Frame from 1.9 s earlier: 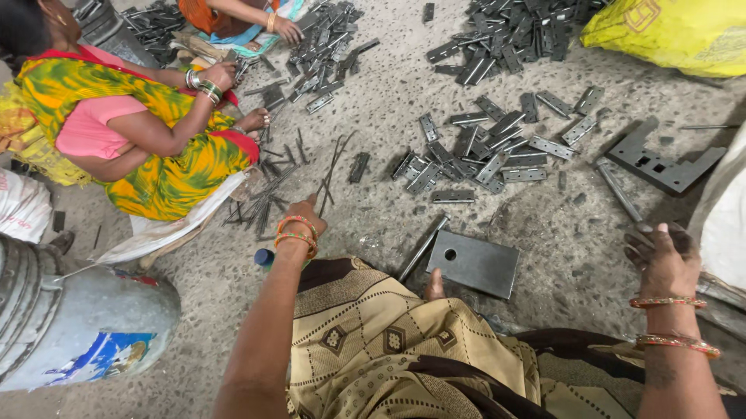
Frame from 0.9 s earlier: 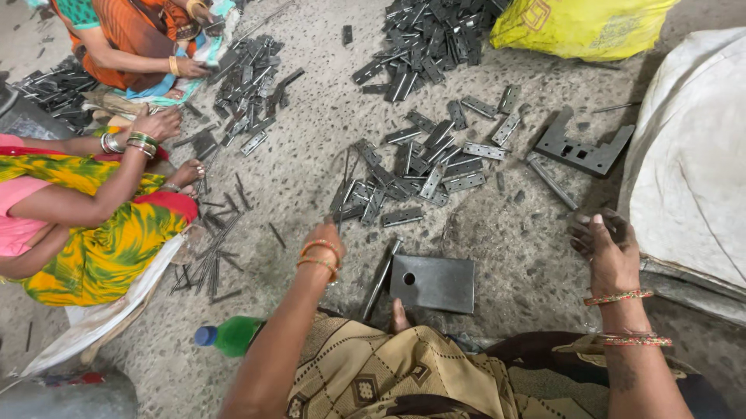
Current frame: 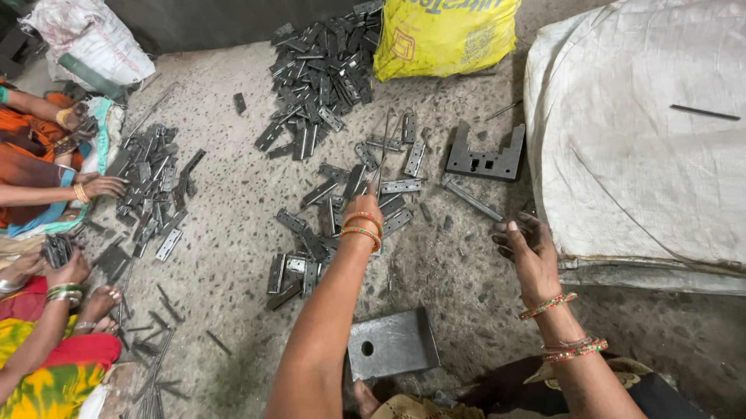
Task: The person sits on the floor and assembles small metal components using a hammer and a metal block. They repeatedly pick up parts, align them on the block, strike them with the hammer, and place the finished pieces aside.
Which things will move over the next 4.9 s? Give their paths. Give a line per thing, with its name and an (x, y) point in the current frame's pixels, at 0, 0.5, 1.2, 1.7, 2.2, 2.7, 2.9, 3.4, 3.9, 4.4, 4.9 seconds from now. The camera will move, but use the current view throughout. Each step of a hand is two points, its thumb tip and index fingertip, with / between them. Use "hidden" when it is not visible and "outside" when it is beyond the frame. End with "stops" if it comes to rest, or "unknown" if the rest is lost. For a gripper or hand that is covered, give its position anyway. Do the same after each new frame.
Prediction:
long bent wire hook: (382, 157) (345, 286) (336, 265) (289, 231) (297, 160) (309, 215) (312, 274) (290, 179) (307, 210) (304, 247) (345, 214)
folded steel hinge: (400, 185) (415, 261) (439, 280) stops
left hand: (368, 200)/(368, 179) (323, 367)/(321, 316) (332, 324)/(327, 285) (297, 304)/(278, 270) (309, 193)/(305, 190) (304, 279)/(297, 248) (297, 357)/(288, 311) (297, 230)/(281, 204) (289, 270)/(290, 238) (289, 339)/(276, 299) (318, 277)/(318, 241)
right hand: (513, 226)/(517, 217) (509, 223)/(514, 214) (518, 224)/(521, 218) (503, 234)/(505, 227) (505, 229)/(508, 218) (495, 228)/(497, 216) stops

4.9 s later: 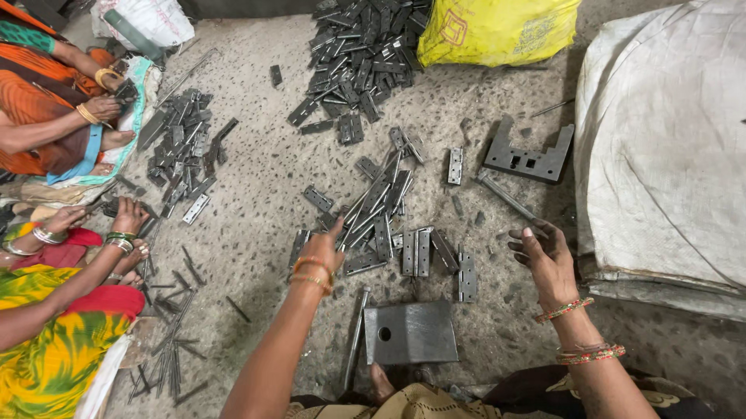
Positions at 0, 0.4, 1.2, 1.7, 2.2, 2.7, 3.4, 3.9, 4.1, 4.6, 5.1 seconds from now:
long bent wire hook: (373, 198) (349, 244) (337, 195) (361, 178) (380, 232) (376, 228) (307, 284) (248, 263) (231, 272) (253, 277) (248, 307)
folded steel hinge: (455, 165) (455, 165) (455, 165) (455, 165) (455, 165) (442, 176) (434, 199) stops
left hand: (340, 258)/(343, 222) (312, 319)/(314, 274) (335, 258)/(322, 222) (357, 243)/(346, 207) (357, 303)/(355, 258) (346, 287)/(352, 245) (298, 342)/(297, 294) (278, 319)/(251, 285) (283, 301)/(257, 285) (284, 298)/(272, 297) (311, 301)/(282, 279)
right hand: (528, 233)/(532, 224) (524, 236)/(531, 227) (519, 236)/(526, 225) (522, 234)/(527, 226) (518, 235)/(526, 224) (538, 225)/(544, 219) (560, 256)/(556, 253) (560, 262)/(558, 255) (573, 269)/(571, 259) (569, 276)/(571, 267) (569, 276)/(569, 266)

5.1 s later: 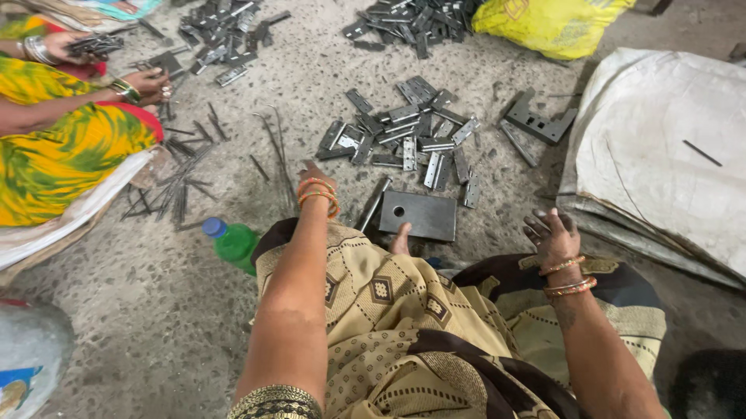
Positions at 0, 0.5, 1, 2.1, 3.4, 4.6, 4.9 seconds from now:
left hand: (332, 183)/(308, 160) (356, 170)/(339, 140) (412, 179)/(399, 146) (407, 175)/(408, 165) (435, 171)/(423, 168) (437, 193)/(433, 188) (440, 194)/(438, 193)
right hand: (553, 204)/(551, 203) (546, 195)/(541, 194) (441, 162)/(444, 157) (481, 208)/(481, 206) (445, 173)/(446, 169) (490, 206)/(490, 204) (489, 203)/(487, 200)

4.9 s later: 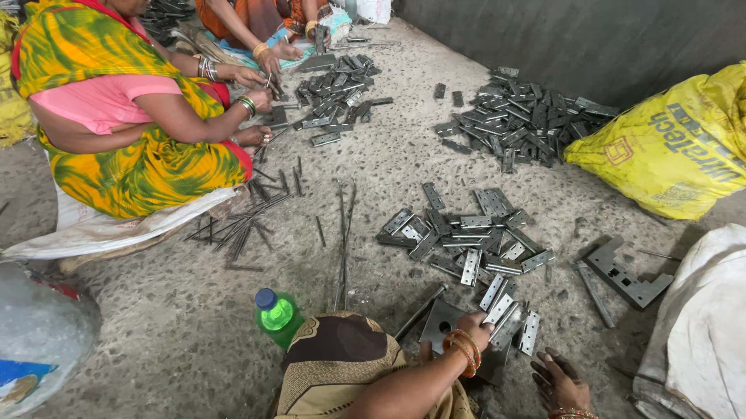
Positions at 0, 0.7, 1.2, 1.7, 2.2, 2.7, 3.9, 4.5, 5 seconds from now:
stack of metal hinges: (499, 312) (497, 327) (491, 323) (516, 358) (546, 357) (556, 369) (556, 357) (590, 377) (590, 363)
folded steel hinge: (529, 333) (529, 333) (529, 333) (529, 333) (529, 333) (529, 333) (529, 333) (513, 325) (520, 313)
left hand: (493, 321)/(490, 317) (493, 322)/(494, 318) (495, 328)/(495, 325) (510, 366)/(512, 366) (464, 315)/(466, 315) (479, 308)/(466, 300) (493, 341)/(500, 333) (507, 348)/(510, 321) (529, 321)/(514, 315)
right hand: (546, 350)/(544, 343) (541, 352)/(539, 346) (536, 346)/(531, 343) (520, 341)/(513, 344) (555, 340)/(553, 343) (562, 349)/(569, 352) (573, 346)/(570, 348) (611, 367)/(603, 366) (610, 349)/(599, 351)

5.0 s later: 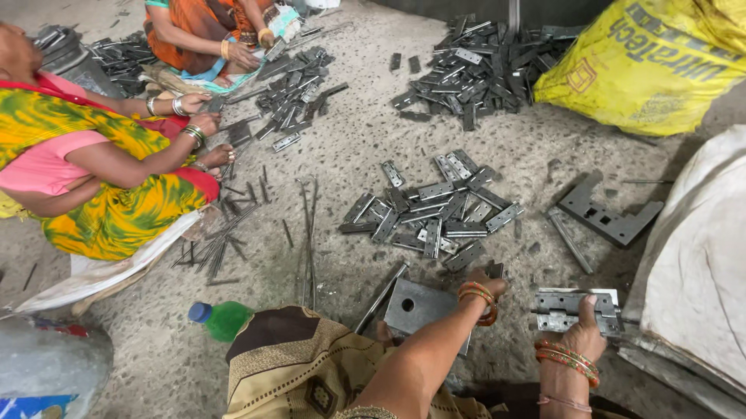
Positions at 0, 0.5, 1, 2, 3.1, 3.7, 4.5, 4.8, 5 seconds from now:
stack of metal hinges: (577, 312) (557, 300) (547, 302) (542, 304) (508, 302) (502, 301) (507, 309) (497, 321) (500, 309)
folded steel hinge: (495, 274) (446, 243) (438, 259) hidden hidden hidden hidden hidden hidden
left hand: (506, 280)/(493, 277) (455, 254)/(447, 243) (438, 277)/(429, 267) (443, 292)/(432, 281) (492, 309)/(472, 299) (472, 301)/(466, 296) (468, 298)/(464, 289) (460, 295)/(457, 287) (506, 349)/(496, 319)
right hand: (594, 293)/(587, 297) (568, 282)/(566, 283) (554, 284)/(552, 285) (536, 289)/(542, 287) (516, 284)/(513, 284) (500, 291)/(506, 286) (507, 295)/(506, 294) (538, 300)/(503, 293) (526, 295)/(503, 291)

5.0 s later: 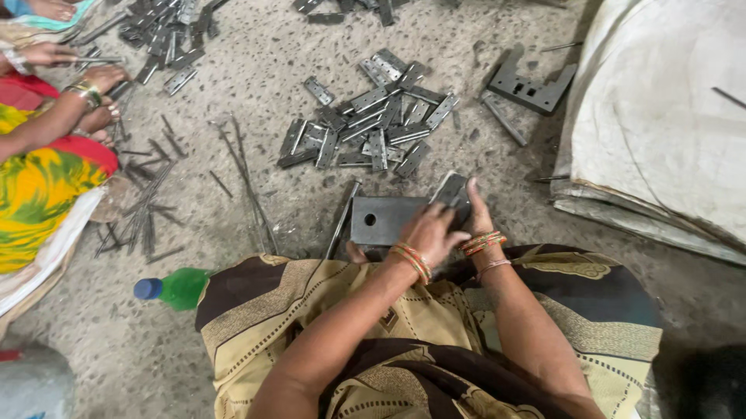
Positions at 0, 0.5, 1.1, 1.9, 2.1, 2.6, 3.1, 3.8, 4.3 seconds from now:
long steel bolt used as a hammer: (342, 220) (342, 220) (347, 209) (368, 181) (386, 201) (399, 205) (401, 186) (402, 208) (414, 218)
stack of metal hinges: (451, 198) (466, 187) (419, 208) (410, 207) (409, 207) (410, 210) (408, 207) (412, 212) (406, 205)
left hand: (463, 231)/(449, 208) (338, 214)/(333, 209) (339, 233)/(335, 231) (360, 209)/(364, 203) (378, 221)/(374, 219) (385, 225)/(380, 212) (384, 215)/(384, 202) (386, 227)/(383, 220) (390, 239)/(388, 228)
right hand: (472, 177)/(451, 180) (465, 173)/(466, 173) (402, 212)/(403, 196) (395, 215)/(398, 201) (395, 214)/(398, 198) (395, 215)/(398, 199) (395, 216)/(397, 201) (395, 212)/(399, 197) (395, 214)/(401, 195)

